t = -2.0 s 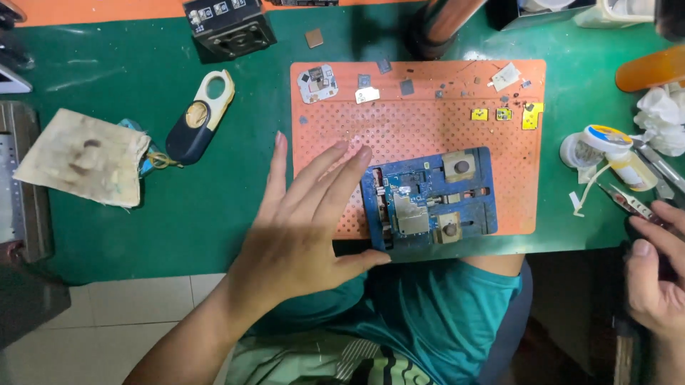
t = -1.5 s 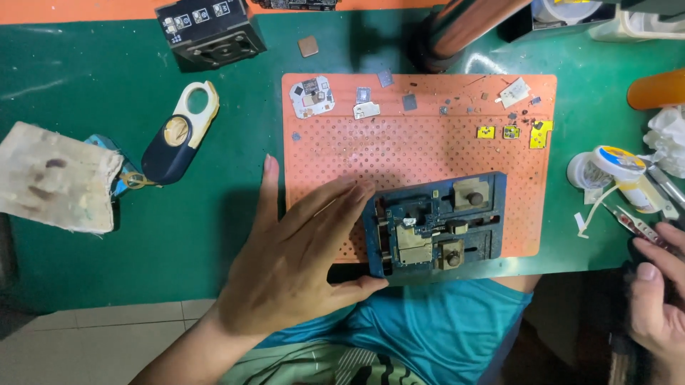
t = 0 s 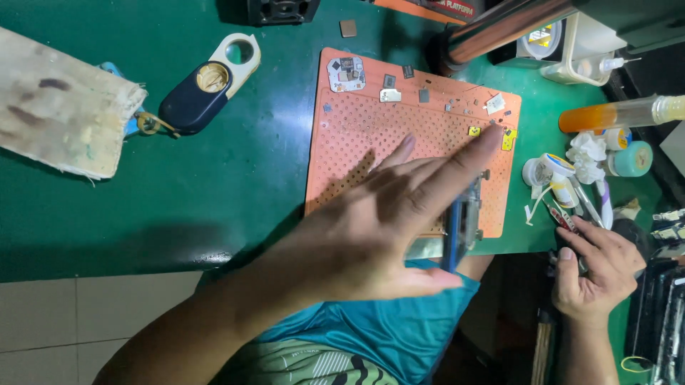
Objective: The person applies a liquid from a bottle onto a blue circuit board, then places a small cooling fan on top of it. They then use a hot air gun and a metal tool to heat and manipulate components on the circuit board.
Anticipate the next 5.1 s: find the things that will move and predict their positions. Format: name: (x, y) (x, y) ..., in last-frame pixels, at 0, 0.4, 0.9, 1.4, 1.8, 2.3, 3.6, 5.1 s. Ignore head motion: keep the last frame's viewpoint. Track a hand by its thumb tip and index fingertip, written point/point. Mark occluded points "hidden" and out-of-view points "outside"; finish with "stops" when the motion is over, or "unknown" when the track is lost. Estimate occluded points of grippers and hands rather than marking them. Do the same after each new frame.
blue holder with circuit board: (462, 219) (440, 195) (441, 198) (442, 197) (425, 195) stops
small needle-tip flux bottle: (563, 190) (563, 190) (563, 190) (563, 190) (563, 190) (563, 190) (499, 220) (498, 211)
left hand: (463, 290)/(481, 149) (387, 237)/(414, 142) (388, 238)/(417, 154) (394, 229)/(437, 149) (403, 226)/(421, 127) (418, 255)/(441, 132) (402, 198)/(382, 110) (401, 191)/(382, 112)
right hand: (569, 246)/(562, 231) (569, 243)/(562, 228) (566, 248)/(562, 230) (565, 249)/(561, 232) (582, 252)/(570, 237) (666, 183)/(683, 169) (478, 233)/(483, 216) (472, 225)/(474, 213)

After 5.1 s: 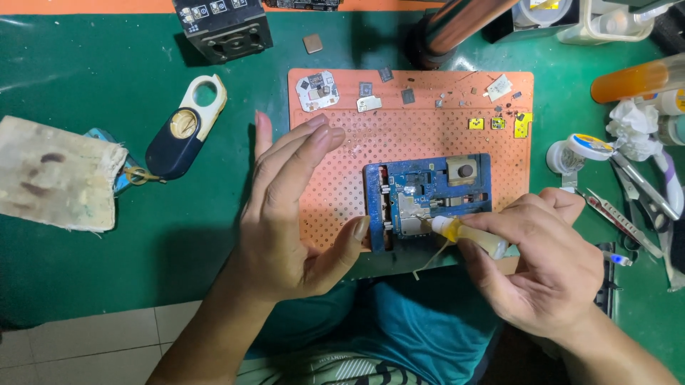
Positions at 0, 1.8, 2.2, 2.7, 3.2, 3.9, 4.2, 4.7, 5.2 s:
small black cooling fan: (224, 29) (226, 33) (298, 150) (399, 205) (424, 223) (420, 218) (421, 217) (412, 219) (413, 217)
small needle-tip flux bottle: (471, 236) hidden outside stops
left hand: (362, 222)/(321, 148) (266, 74)/(213, 34) (277, 173)/(293, 156) (447, 270)/(415, 186) (461, 286)/(468, 184) (455, 278)/(463, 182) (453, 277)/(460, 180) (452, 279)/(456, 171) (454, 277)/(470, 184)

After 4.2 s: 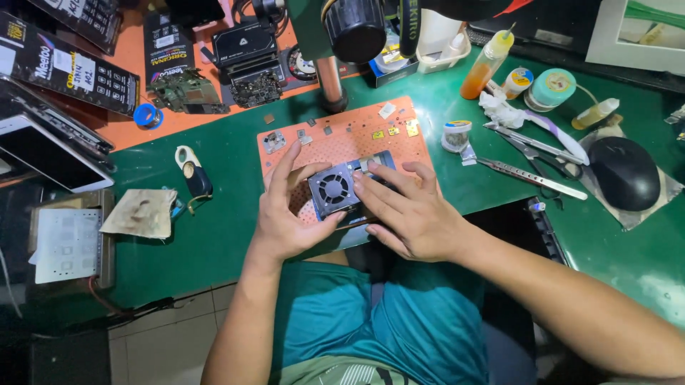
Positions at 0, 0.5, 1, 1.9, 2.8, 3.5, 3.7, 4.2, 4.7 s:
left hand: (340, 212)/(294, 142) (344, 216)/(293, 139) (345, 214)/(299, 143) (338, 200)/(279, 134) (344, 210)/(295, 139) stops
right hand: (366, 227)/(353, 187) (375, 229)/(359, 188) (372, 230)/(359, 187) (365, 237)/(358, 185) (367, 234)/(360, 193) stops

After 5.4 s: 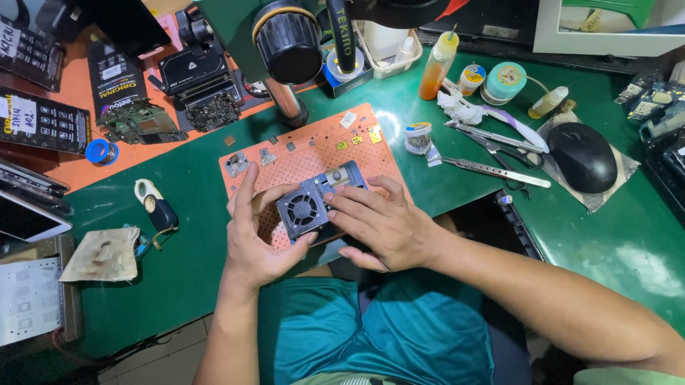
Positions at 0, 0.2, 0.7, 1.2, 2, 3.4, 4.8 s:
metal tweezers with holes: (498, 172) (498, 172) (498, 172) (488, 166) (433, 139) (381, 152) (381, 152)
right hand: (340, 252)/(326, 214) (340, 252)/(325, 213) (342, 247)/(334, 205) (506, 169)/(510, 168) (433, 159)/(446, 139) (399, 174)/(419, 170) (326, 233)/(318, 197)

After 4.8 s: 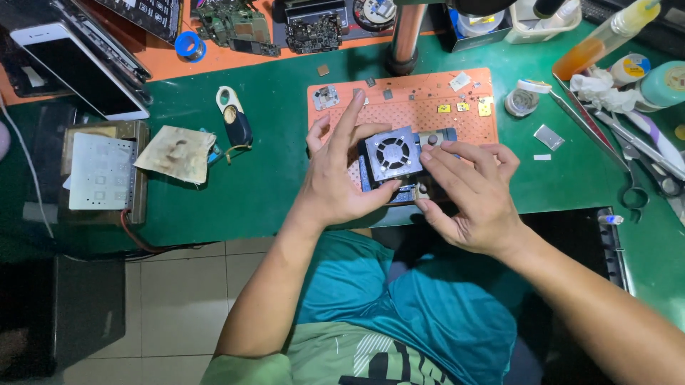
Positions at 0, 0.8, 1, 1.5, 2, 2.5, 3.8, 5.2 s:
small silver metal shield: (549, 137) (549, 137) (549, 137) (549, 137) (549, 137) (549, 137) (524, 195) hidden
right hand: (416, 196)/(423, 157) (418, 205)/(420, 166) (417, 206)/(418, 165) (417, 206)/(418, 165) (514, 150)/(514, 144) (550, 148)/(559, 150) (539, 219)/(539, 228) (452, 204)/(458, 161)

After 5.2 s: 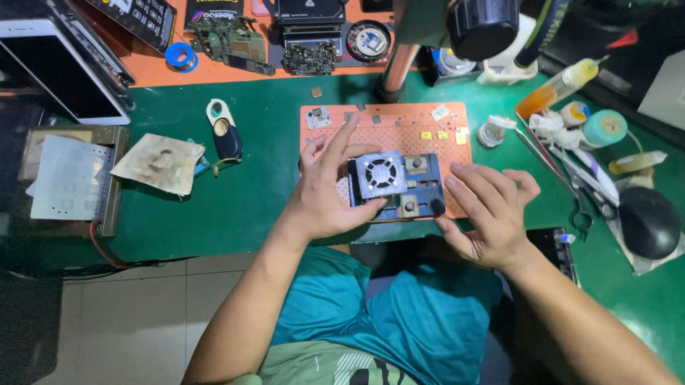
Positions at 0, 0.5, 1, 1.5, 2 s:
small black cooling fan: (381, 174) (394, 174) (394, 182) (388, 194) (340, 149)
left hand: (381, 206)/(356, 117) (389, 204)/(362, 112) (384, 215)/(365, 121) (387, 219)/(365, 127) (343, 173)/(324, 112)
right hand: (438, 221)/(444, 182) (405, 248)/(412, 193) (412, 257)/(413, 203) (408, 260)/(413, 207) (415, 257)/(428, 204)

